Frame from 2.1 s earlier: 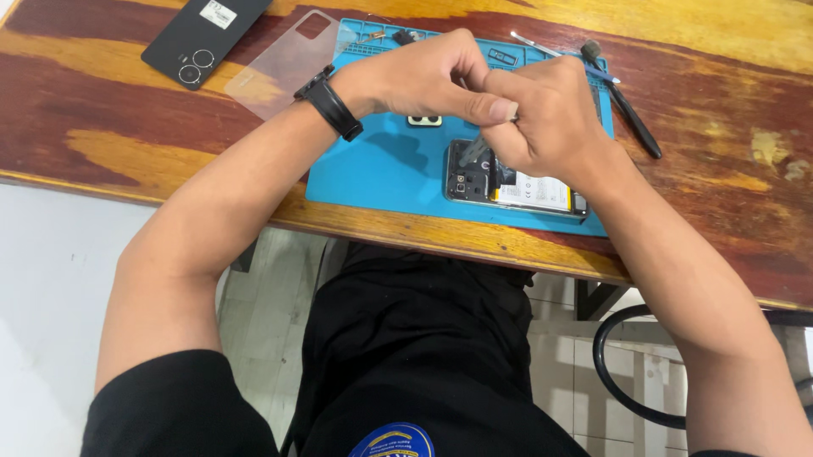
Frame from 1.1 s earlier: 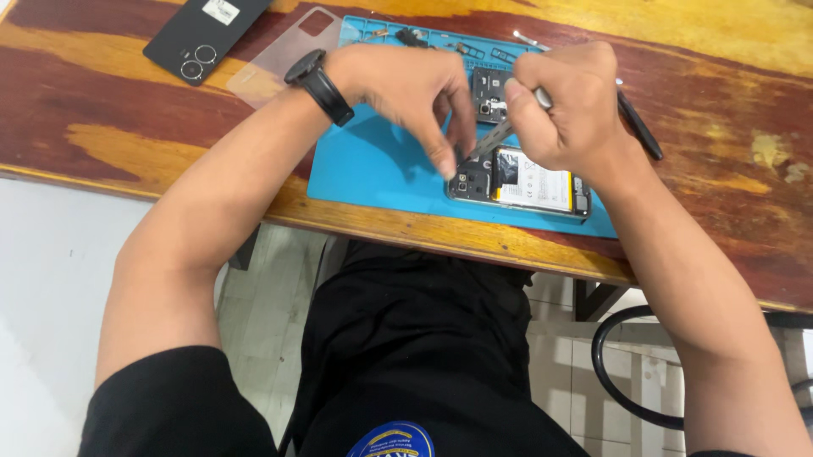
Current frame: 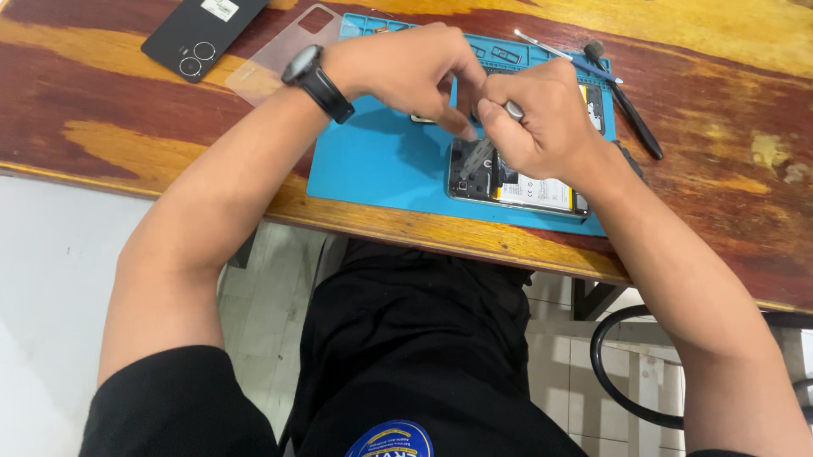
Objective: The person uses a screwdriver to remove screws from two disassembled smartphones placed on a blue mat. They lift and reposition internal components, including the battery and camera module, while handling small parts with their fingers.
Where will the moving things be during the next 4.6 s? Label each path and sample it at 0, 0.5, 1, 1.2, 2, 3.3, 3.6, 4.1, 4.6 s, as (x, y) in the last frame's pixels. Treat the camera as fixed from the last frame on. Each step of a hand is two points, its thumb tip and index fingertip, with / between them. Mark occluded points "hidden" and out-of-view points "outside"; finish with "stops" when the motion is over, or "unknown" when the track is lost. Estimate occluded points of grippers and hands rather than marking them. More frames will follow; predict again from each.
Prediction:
silver precision screwdriver: (490, 142) (485, 146) (483, 149) (484, 152) (489, 145) (490, 151) (492, 151) (510, 129) (503, 147)
left hand: (462, 137)/(461, 122) (471, 160)/(471, 154) (489, 132)/(449, 148) (489, 135)/(446, 136) (503, 113)/(445, 140) (505, 123)/(460, 135) (503, 124)/(443, 118) (453, 181)/(464, 160) (480, 183)/(481, 171)
right hand: (486, 107)/(491, 121) (478, 114)/(491, 125) (473, 119)/(490, 125) (478, 121)/(492, 123) (487, 113)/(499, 122) (494, 121)/(500, 123) (498, 121)/(505, 124) (516, 90)/(537, 107) (499, 115)/(495, 122)

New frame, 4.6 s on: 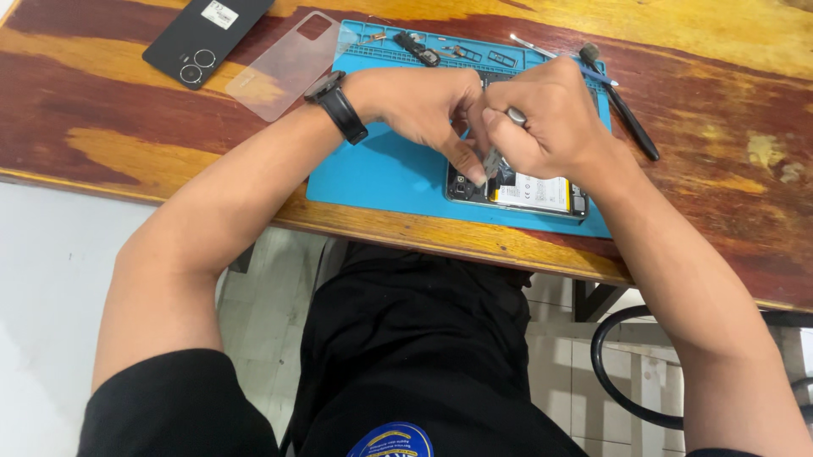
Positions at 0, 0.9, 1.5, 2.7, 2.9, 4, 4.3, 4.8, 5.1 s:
left hand: (479, 185)/(480, 173) (476, 187)/(477, 170) (474, 191)/(466, 170) (472, 176)/(475, 160) (473, 178)/(480, 161) (477, 178)/(482, 159) (475, 180)/(480, 165) (478, 187)/(466, 167) (486, 195)/(461, 154)

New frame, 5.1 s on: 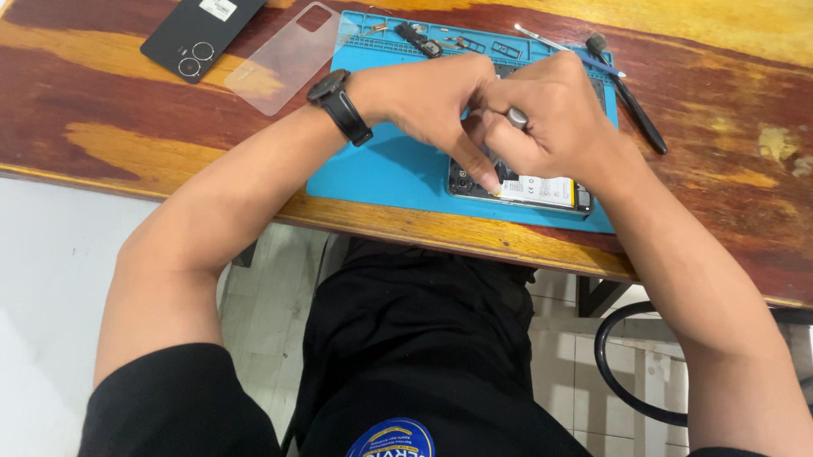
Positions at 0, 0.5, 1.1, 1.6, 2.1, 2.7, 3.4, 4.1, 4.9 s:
silver precision screwdriver: (494, 154) (494, 156) (494, 161) (497, 152) (498, 149) (497, 151) (499, 154) (512, 153) (514, 155)
left hand: (487, 190)/(462, 149) (481, 138)/(461, 150) (496, 146)/(447, 138) (503, 133)/(463, 128) (505, 133)/(458, 132) (506, 124)/(468, 139) (506, 127)/(474, 140) (508, 124)/(462, 125) (520, 113)/(493, 158)
right hand: (494, 118)/(491, 122) (482, 130)/(486, 139) (486, 133)/(502, 133) (489, 122)/(514, 125) (490, 124)/(502, 123) (490, 122)/(508, 122) (492, 130)/(506, 120) (503, 124)/(516, 130) (504, 124)/(505, 126)

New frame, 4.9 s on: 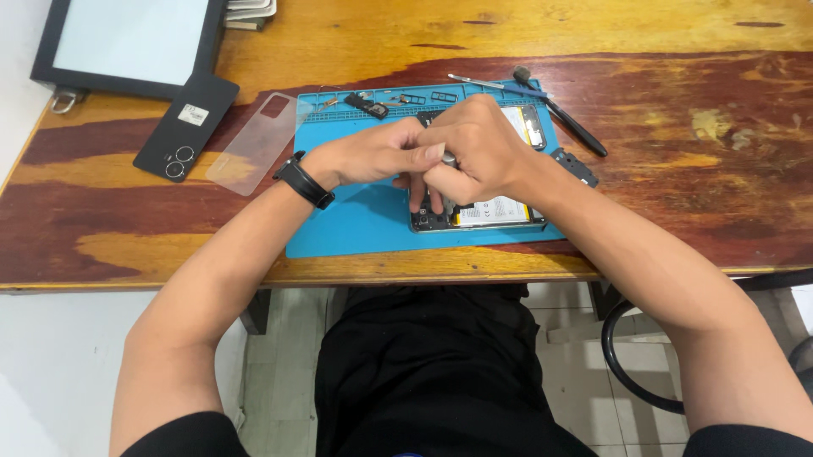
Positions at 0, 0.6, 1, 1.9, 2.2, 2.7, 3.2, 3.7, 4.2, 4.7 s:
silver precision screwdriver: (448, 184) (448, 183) (447, 185) (449, 189) (451, 187) (448, 187) (449, 189) (450, 186) (482, 140) (473, 142)
left hand: (436, 150)/(437, 190) (438, 149)/(427, 193) (434, 156)/(418, 187) (438, 167)/(421, 191) (436, 164)/(419, 189) (436, 160)/(416, 190) (436, 169)/(409, 186) (437, 162)/(411, 183) (435, 220)/(437, 210) (443, 224)/(439, 221)
right hand: (431, 161)/(435, 161) (434, 160)/(434, 165) (431, 161)/(436, 165) (435, 168)/(440, 169) (436, 170)/(439, 169) (434, 166)/(443, 167) (432, 173)/(437, 176) (437, 166)/(446, 163) (481, 112)/(498, 112) (470, 122)/(484, 118)

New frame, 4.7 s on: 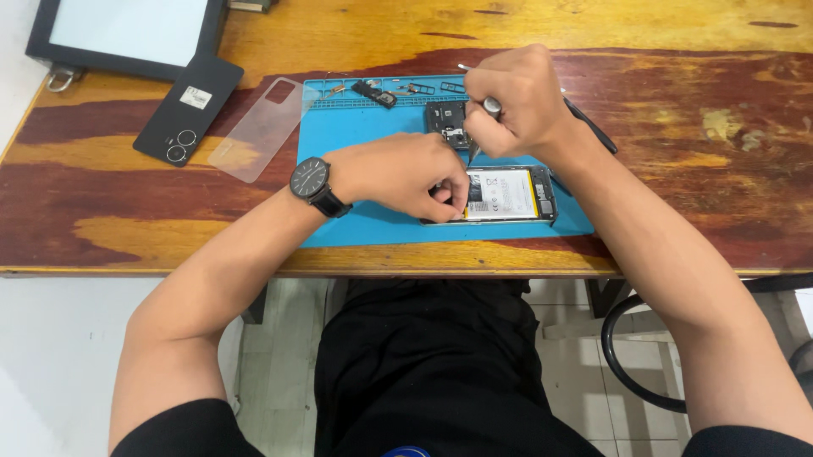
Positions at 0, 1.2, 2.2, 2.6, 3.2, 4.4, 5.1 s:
silver precision screwdriver: (481, 132) (480, 135) (480, 134) (482, 135) (465, 165) (465, 164) (472, 155)
left hand: (449, 215)/(445, 212) (450, 216)/(446, 212) (449, 217)/(448, 214) (458, 218)/(457, 212) (454, 208)/(432, 190) (452, 204)/(443, 195) (439, 216)/(444, 193)
right hand: (480, 111)/(494, 108) (477, 114)/(493, 111) (475, 114)/(493, 110) (474, 113)/(494, 109) (460, 140)/(478, 142) (456, 143)/(472, 144) (464, 129)/(491, 127)

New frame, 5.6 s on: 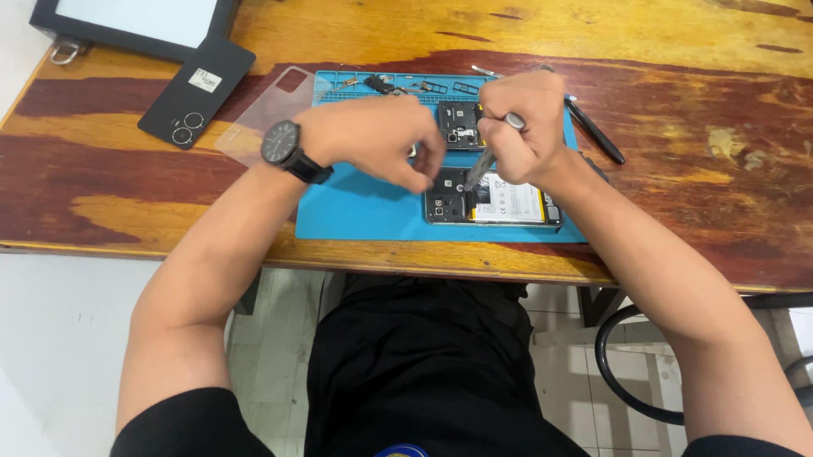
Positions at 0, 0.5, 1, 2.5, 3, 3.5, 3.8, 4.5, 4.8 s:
silver precision screwdriver: (493, 151) (486, 157) (491, 153) (469, 170) (470, 168) (471, 166) (470, 168) (489, 138) (498, 124)
left hand: (421, 186)/(421, 182) (446, 204)/(447, 192) (446, 198)/(446, 195) (425, 145)/(428, 137) (430, 149)/(427, 137) (433, 147)/(429, 134) (437, 148)/(438, 138) (425, 189)/(440, 170) (445, 177)/(450, 166)
right hand: (490, 126)/(521, 126) (483, 131)/(511, 131) (488, 128)/(518, 128) (460, 145)/(488, 143) (461, 142)/(491, 145) (460, 143)/(492, 142) (462, 141)/(490, 145) (492, 105)/(515, 118) (508, 83)/(523, 103)

